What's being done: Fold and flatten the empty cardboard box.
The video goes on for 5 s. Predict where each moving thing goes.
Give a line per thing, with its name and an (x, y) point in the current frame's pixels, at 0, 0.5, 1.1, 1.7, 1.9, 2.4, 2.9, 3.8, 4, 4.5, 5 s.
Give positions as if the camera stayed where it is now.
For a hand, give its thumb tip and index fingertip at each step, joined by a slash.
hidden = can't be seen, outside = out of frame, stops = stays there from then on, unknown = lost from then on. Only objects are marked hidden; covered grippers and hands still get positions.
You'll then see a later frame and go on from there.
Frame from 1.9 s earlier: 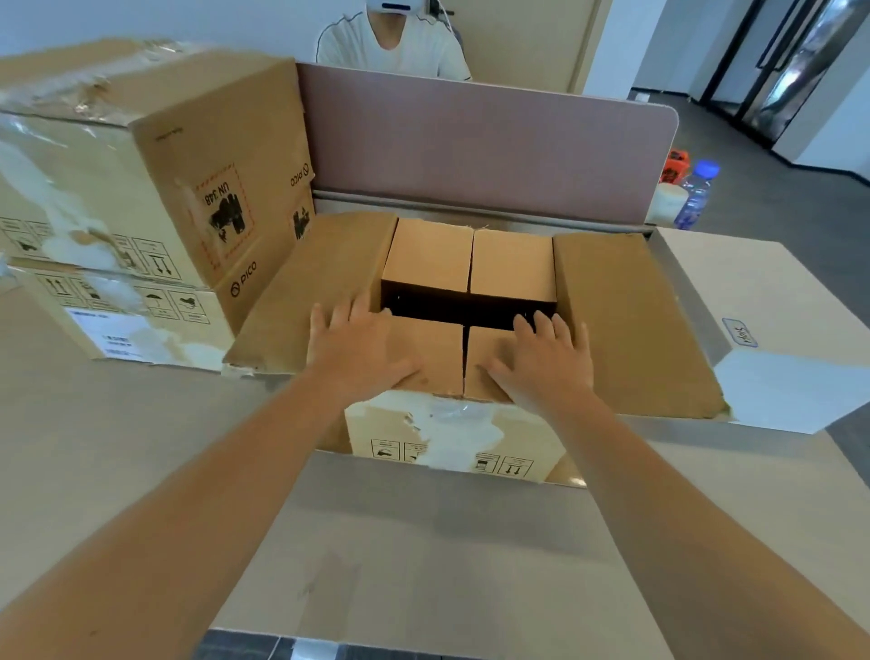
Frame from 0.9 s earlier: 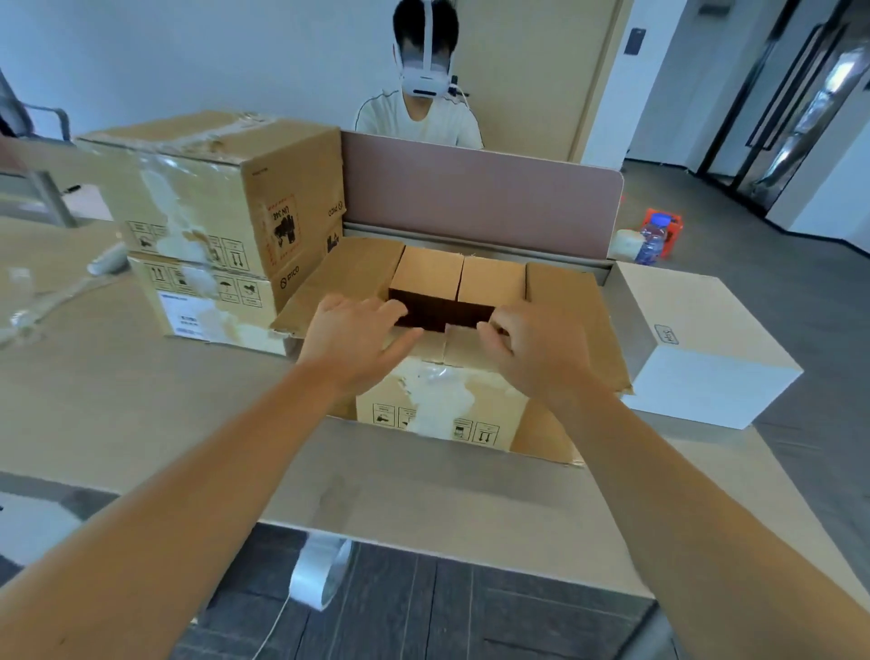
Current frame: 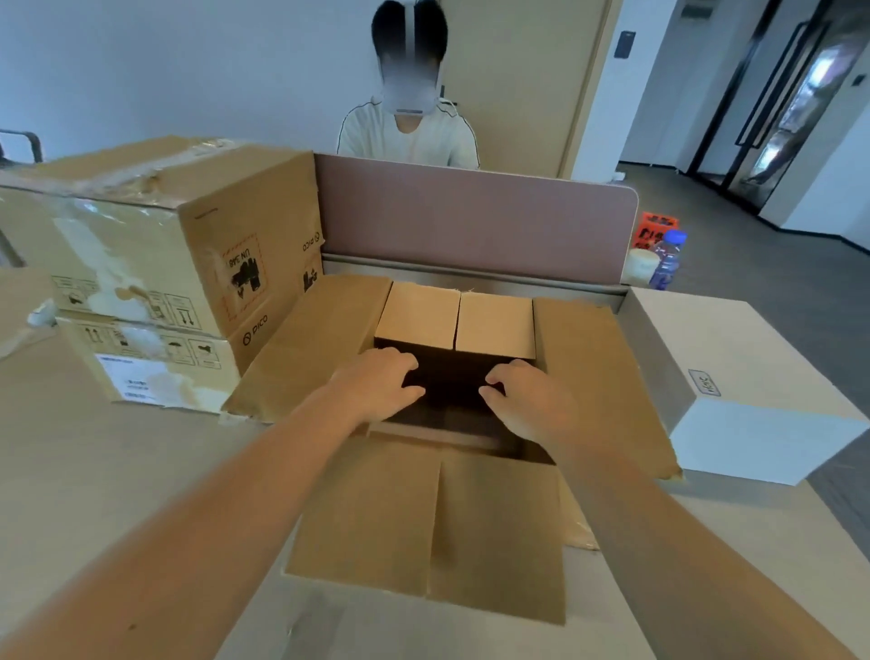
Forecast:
empty cardboard box with open flaps: (449, 408) (448, 397) (449, 381) (453, 396) (453, 396) (453, 396) (457, 395) (449, 384) (448, 381) (420, 347) (405, 335)
left hand: (423, 382)/(420, 353) (436, 349)/(430, 315) (432, 295)/(419, 260) (428, 319)/(420, 294) (427, 345)/(419, 315) (422, 571)/(410, 432) (398, 520)/(357, 434) (354, 394)/(345, 406) (352, 380)/(342, 399) (284, 265)/(279, 274) (217, 264)/(226, 274)
right hand: (480, 380)/(480, 376) (473, 352)/(483, 321) (492, 299)/(511, 271) (488, 318)/(503, 300) (487, 339)/(502, 320) (499, 503)/(512, 432) (517, 562)/(537, 463) (525, 418)/(521, 447) (527, 402)/(524, 421) (486, 272)/(517, 267) (423, 225)/(469, 185)

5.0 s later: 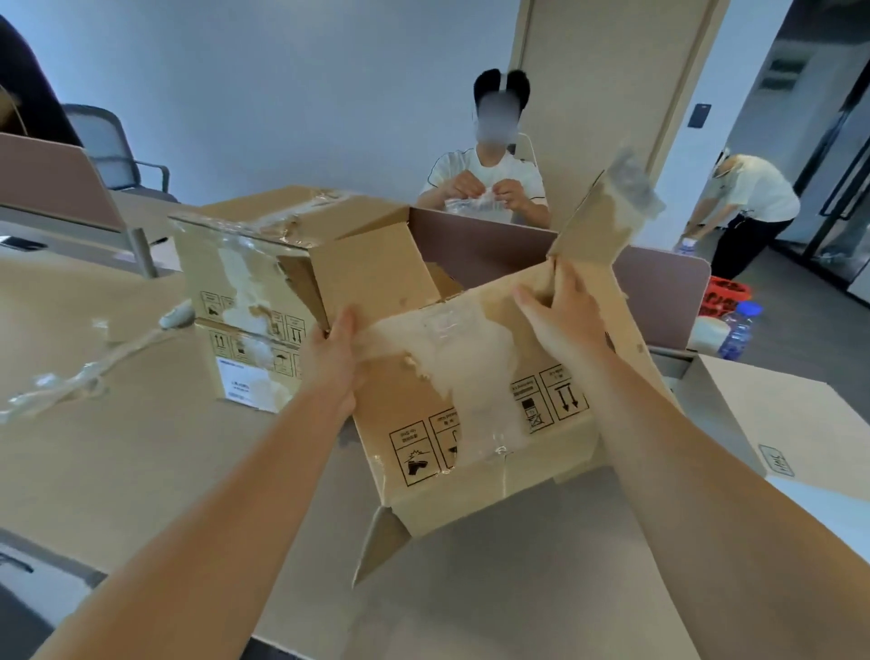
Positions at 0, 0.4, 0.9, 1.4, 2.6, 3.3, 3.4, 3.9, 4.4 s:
empty cardboard box with open flaps: (473, 374) (472, 386) (463, 408) (461, 380) (466, 460) (475, 470) (480, 477) (480, 493) (483, 481)
left hand: (347, 300)/(350, 308) (357, 416)/(366, 423) (384, 485)/(367, 483) (387, 445)/(373, 440) (305, 480)/(236, 503) (447, 376)/(446, 357) (457, 387)/(458, 368) (471, 398)/(473, 377) (432, 387)/(420, 374)
right hand: (514, 283)/(556, 251) (482, 346)/(511, 296) (467, 409)/(475, 348) (477, 380)/(501, 321) (455, 431)/(475, 389) (484, 386)/(501, 367) (491, 398)/(502, 379) (499, 412)/(508, 397) (492, 389)/(505, 383)

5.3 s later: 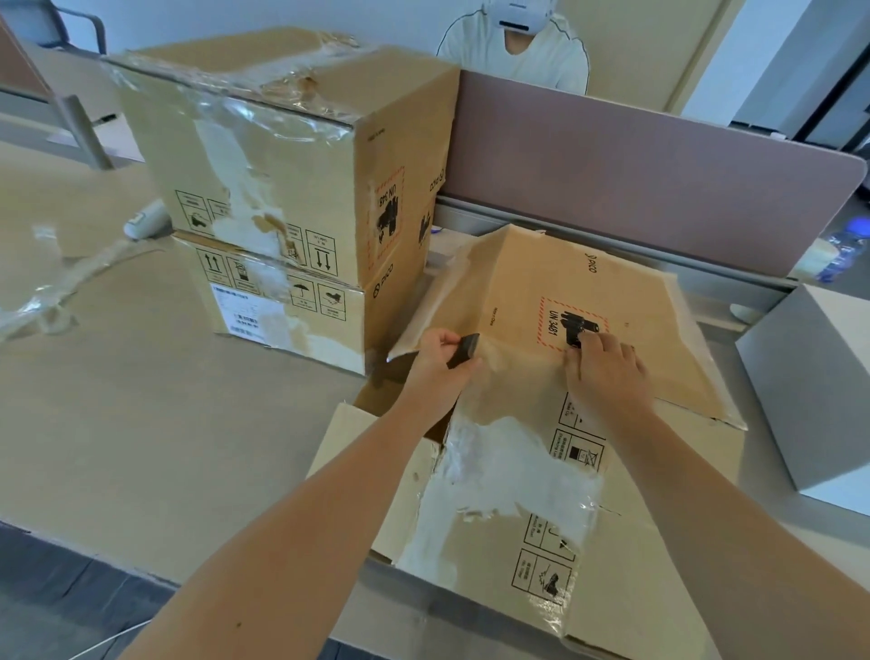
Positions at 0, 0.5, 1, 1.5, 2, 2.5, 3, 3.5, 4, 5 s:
empty cardboard box with open flaps: (530, 429) (535, 414) (535, 410) (517, 419) (500, 425) (511, 432) (515, 442) (539, 446) (617, 478) hidden
left hand: (477, 352)/(460, 335) (488, 356)/(474, 327) (494, 356)/(483, 324) (457, 316)/(436, 323) (504, 374)/(496, 339) (485, 365)/(471, 336) (447, 369)/(378, 349) (456, 356)/(406, 340) (497, 370)/(434, 359) unknown
right hand: (569, 346)/(578, 339) (571, 346)/(579, 342) (569, 340)/(576, 336) (568, 355)/(579, 345) (534, 386)/(546, 359) (558, 386)/(574, 366) (594, 406)/(668, 428) (661, 423)/(713, 438) (785, 440)/(820, 446) unknown

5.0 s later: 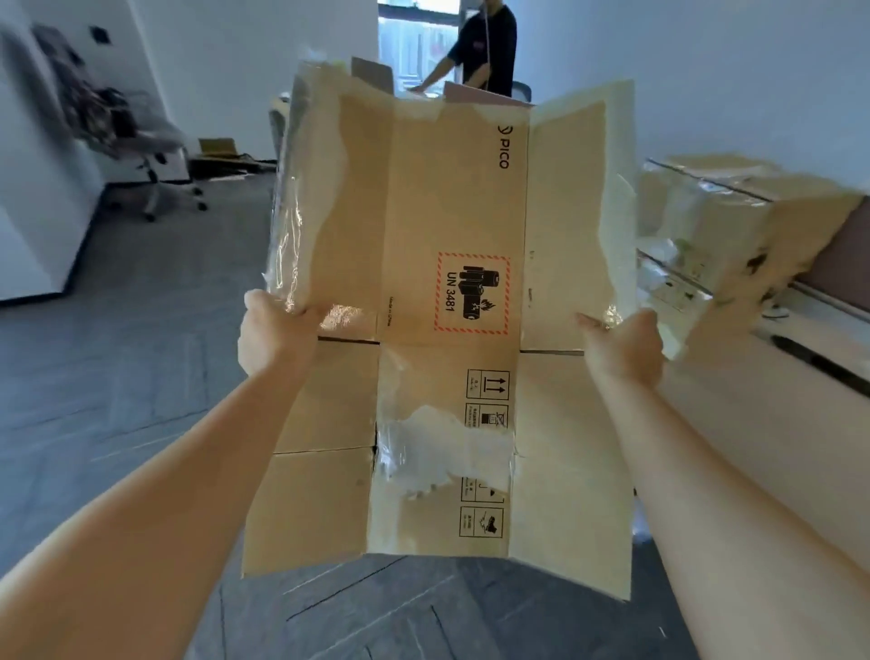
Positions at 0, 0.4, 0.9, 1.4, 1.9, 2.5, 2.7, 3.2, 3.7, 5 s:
empty cardboard box with open flaps: (446, 347) (129, 282) outside outside outside outside outside outside outside outside
left hand: (321, 294)/(273, 303) outside outside outside outside outside outside outside outside outside
right hand: (580, 307)/(625, 317) (292, 244)/(341, 243) (111, 162)/(152, 166) outside/(3, 140) outside outside outside outside outside/(20, 325) (10, 333)/(28, 329)

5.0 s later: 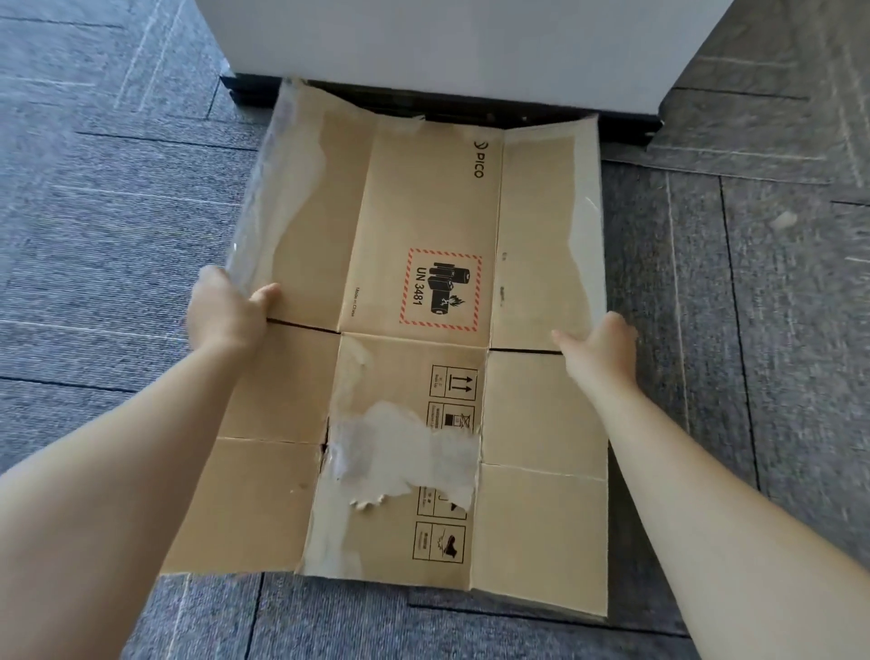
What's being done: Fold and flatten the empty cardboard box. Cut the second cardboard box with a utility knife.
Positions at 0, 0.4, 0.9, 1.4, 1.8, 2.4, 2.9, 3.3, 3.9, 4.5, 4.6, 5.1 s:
empty cardboard box with open flaps: (412, 354) (428, 339) (428, 339) (428, 339) hidden hidden hidden hidden hidden hidden hidden hidden
left hand: (274, 284)/(225, 282) (324, 281)/(288, 238) unknown
right hand: (556, 328)/(600, 316) (596, 301)/(614, 283) unknown

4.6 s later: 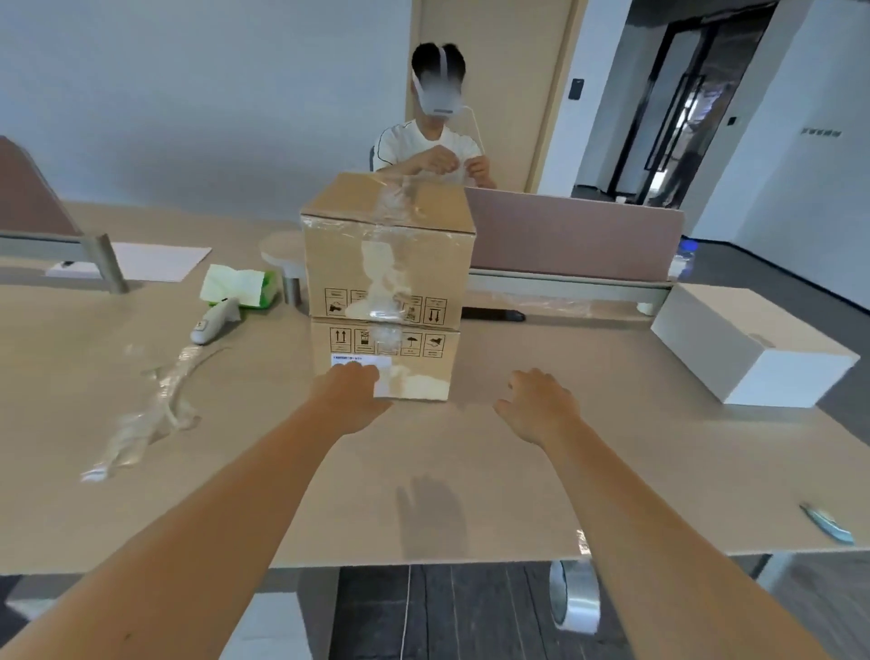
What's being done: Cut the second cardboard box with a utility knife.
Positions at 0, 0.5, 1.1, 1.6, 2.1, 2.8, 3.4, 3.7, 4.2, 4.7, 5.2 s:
taped cardboard box: (390, 253) (390, 253) (391, 254) (424, 250) (594, 297) (648, 385) (641, 396) stops
light blue utility knife: (826, 523) (826, 523) (826, 523) (826, 523) (826, 523) (826, 523) (826, 523) (826, 523) (826, 523) (815, 515) (828, 478)
left hand: (390, 391)/(375, 373) (354, 287)/(298, 269) (345, 266)/(318, 262) (377, 249)/(345, 250) (560, 298)/(531, 299) (609, 392)/(579, 396) (623, 399)/(578, 412) (651, 396)/(623, 361) (796, 506)/(768, 480) (775, 532)/(747, 514) (793, 505)/(757, 474)
right hand: (496, 393)/(509, 382) (439, 298)/(478, 282) (426, 273)/(445, 272) (469, 264)/(482, 263) (659, 311)/(672, 314) (702, 419)/(719, 422) (697, 449)/(705, 451) (741, 462)/(746, 456) outside (821, 519)/(822, 517) (825, 488)/(825, 479)

